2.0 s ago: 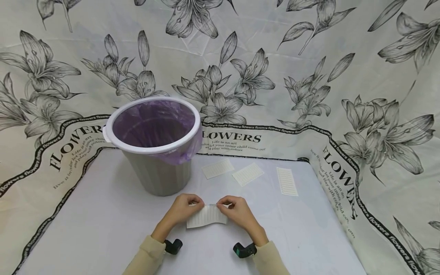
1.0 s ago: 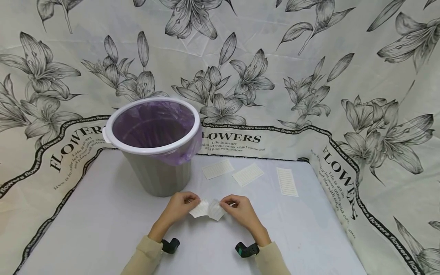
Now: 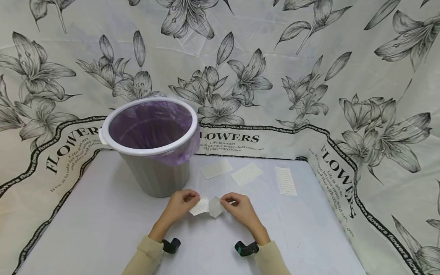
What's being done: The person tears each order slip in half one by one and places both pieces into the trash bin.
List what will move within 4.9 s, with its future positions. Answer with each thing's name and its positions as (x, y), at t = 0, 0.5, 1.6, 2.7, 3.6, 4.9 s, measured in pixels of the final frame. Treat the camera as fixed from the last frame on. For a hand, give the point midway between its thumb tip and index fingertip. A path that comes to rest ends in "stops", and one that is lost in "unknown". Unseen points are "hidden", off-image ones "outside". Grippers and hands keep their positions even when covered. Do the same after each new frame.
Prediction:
white lined order slip: (201, 207) (203, 205) (201, 202) (199, 205) (196, 209) (192, 203)
half of white lined order slip: hidden hidden (219, 207) (222, 206) (226, 205) (222, 195)
left hand: (207, 198) (208, 197) (205, 198) (202, 197) (199, 197) (200, 190)
right hand: (228, 200) (230, 200) (231, 199) (236, 198) (239, 198) (236, 187)

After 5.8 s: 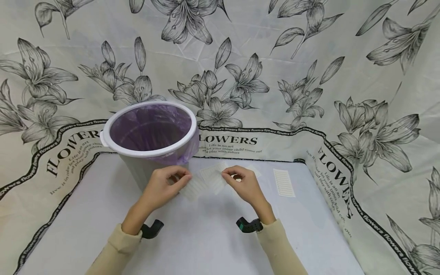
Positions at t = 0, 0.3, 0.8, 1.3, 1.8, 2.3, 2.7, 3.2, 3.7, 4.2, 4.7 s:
white lined order slip: (193, 189) (192, 187) (184, 175) (173, 163) (153, 161) (142, 165) (145, 159) (146, 150) (137, 132) (132, 125) (132, 122)
half of white lined order slip: (215, 182) (211, 179) (204, 169) (197, 156) (185, 154) (180, 142) (174, 128) (167, 124) (169, 129) hidden hidden
left hand: (198, 177) (195, 173) (187, 163) (174, 153) (153, 151) (141, 155) (146, 150) (146, 140) (134, 122) (129, 114) (132, 111)
right hand: (230, 174) (226, 171) (217, 162) (210, 150) (198, 146) (188, 132) (183, 119) (177, 115) (178, 120) (179, 125) (185, 122)

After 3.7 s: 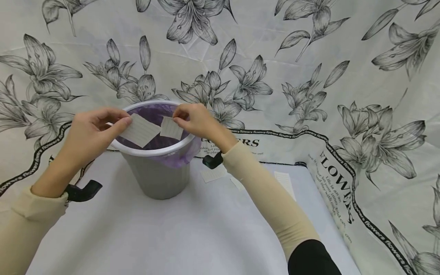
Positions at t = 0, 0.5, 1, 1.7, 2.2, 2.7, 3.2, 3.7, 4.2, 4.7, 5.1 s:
white lined order slip: (140, 131) (135, 123) (136, 120) (140, 131) hidden hidden hidden hidden hidden hidden hidden
left hand: (138, 120) (133, 113) (136, 110) (146, 112) (176, 123) (205, 134) (226, 162) (223, 179) (218, 180) (217, 180) (216, 184)
right hand: (181, 120) (182, 125) (188, 122) (198, 121) (217, 124) (234, 146) (237, 168) (235, 174) (230, 170) (229, 170) (229, 175)

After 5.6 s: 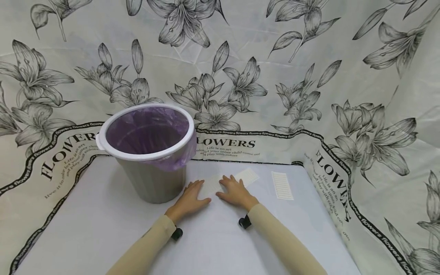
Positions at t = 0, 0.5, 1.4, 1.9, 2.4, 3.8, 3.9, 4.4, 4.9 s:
white lined order slip: (210, 185) (209, 193) (205, 198) (205, 198) (204, 200) (207, 206) (206, 205) (205, 209) (204, 211)
left hand: (214, 189) (210, 194) (210, 198) stops
right hand: (225, 186) (225, 195) (218, 187) (218, 189) (216, 190) (217, 195) (217, 194) (215, 196) (214, 198)

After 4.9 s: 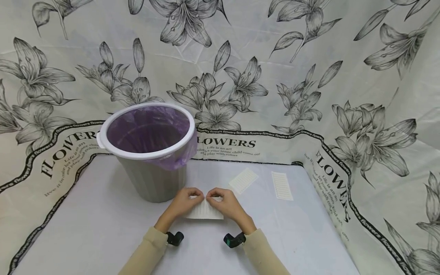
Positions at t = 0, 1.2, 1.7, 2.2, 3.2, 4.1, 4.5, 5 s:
white lined order slip: (205, 210) (202, 210) (198, 208) (197, 202) (192, 204) (187, 208) (192, 210) (196, 205)
half of white lined order slip: hidden hidden hidden hidden (215, 205) (219, 204) (220, 200) (218, 195)
left hand: (211, 196) (206, 198) (204, 197) (204, 197) (196, 193) (192, 198) (197, 198) (200, 195)
right hand: (214, 198) (216, 199) (220, 198) (221, 198) (228, 198) (233, 196) (233, 193) (231, 186)

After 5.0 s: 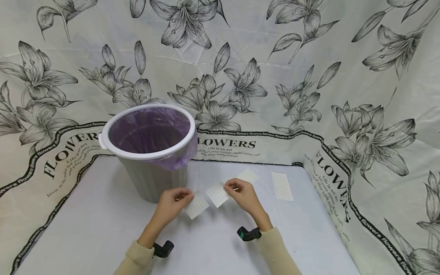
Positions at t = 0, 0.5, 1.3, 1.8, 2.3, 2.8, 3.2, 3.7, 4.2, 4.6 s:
white lined order slip: (196, 205) (196, 200) (186, 195) (169, 183) (150, 169) (142, 159) (137, 150) (128, 134) (125, 133) (129, 128)
half of white lined order slip: (218, 195) (212, 186) (206, 176) (195, 162) (184, 146) (174, 135) (172, 124) (169, 131) (169, 133) (168, 139)
left hand: (201, 195) (200, 189) (192, 184) (174, 175) (154, 162) (150, 155) (144, 146) (134, 128) (130, 126) (136, 120)
right hand: (231, 186) (227, 178) (220, 167) (212, 154) (200, 139) (189, 127) (188, 117) (183, 121) (179, 124) (177, 129)

